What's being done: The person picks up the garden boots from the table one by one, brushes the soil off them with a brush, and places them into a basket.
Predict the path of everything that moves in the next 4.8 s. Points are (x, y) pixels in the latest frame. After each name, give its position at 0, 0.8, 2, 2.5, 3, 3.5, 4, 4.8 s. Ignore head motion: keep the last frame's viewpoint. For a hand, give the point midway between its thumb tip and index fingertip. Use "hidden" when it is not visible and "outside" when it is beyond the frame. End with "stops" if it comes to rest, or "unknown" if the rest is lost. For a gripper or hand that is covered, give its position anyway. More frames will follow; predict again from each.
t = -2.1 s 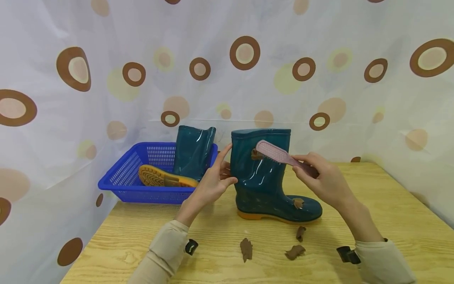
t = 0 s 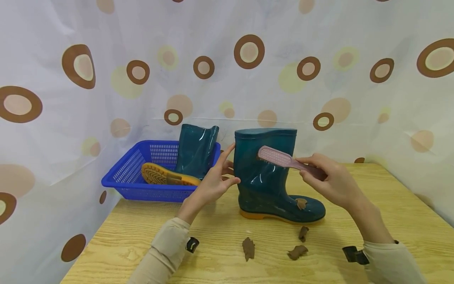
pink scrub brush: (290, 162) (286, 161) (292, 164) (294, 153) (286, 159) (289, 164) (294, 163) (287, 166)

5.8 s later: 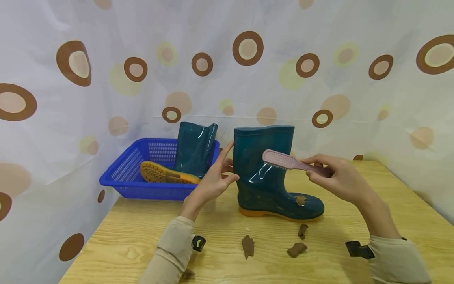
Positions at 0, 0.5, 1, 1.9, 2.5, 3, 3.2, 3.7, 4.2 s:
pink scrub brush: (296, 164) (309, 171) (315, 185) (328, 201) (333, 197) (326, 202) (328, 203) (334, 201) (329, 202)
right hand: (307, 169) (319, 176) (325, 188) (337, 203) (342, 201) (336, 205) (338, 205) (344, 204) (339, 205)

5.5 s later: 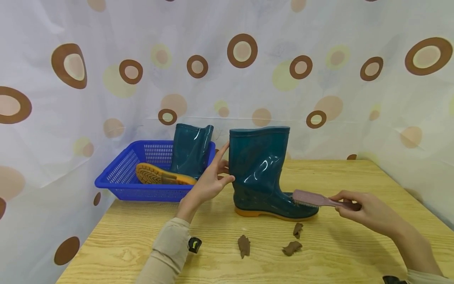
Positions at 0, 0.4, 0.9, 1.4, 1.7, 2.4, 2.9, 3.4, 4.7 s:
pink scrub brush: (325, 200) (330, 199) (324, 199) (330, 195) (321, 197) (326, 193) (326, 206) (324, 209) (324, 211)

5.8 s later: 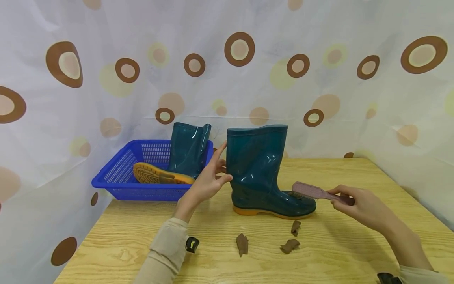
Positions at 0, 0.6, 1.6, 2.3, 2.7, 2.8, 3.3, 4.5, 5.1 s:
teal rubber boot: (259, 175) (259, 175) (260, 175) (261, 174) (265, 173) (264, 173) (265, 184) (267, 191) (263, 187)
pink scrub brush: (322, 194) (312, 192) (323, 185) (306, 175) (309, 179) (308, 179) (304, 186) (297, 186) (297, 182)
right hand: (330, 196) (320, 195) (330, 189) (312, 178) (314, 183) (314, 184) (309, 188) (301, 189) (303, 187)

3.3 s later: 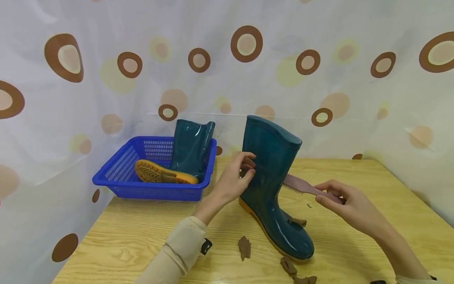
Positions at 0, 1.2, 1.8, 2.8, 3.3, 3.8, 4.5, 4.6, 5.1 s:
teal rubber boot: (270, 186) (273, 195) (269, 189) (278, 178) (273, 175) (269, 173) (275, 174) stops
pink scrub brush: (311, 189) (305, 190) (305, 186) (267, 210) (264, 214) (279, 202) (316, 166) (317, 165) (314, 168)
left hand: (260, 163) (278, 168) (275, 158) (276, 155) (266, 150) (263, 149) (258, 144) stops
right hand: (317, 193) (309, 193) (310, 191) (276, 212) (272, 215) (289, 205) (325, 175) (325, 173) (322, 175)

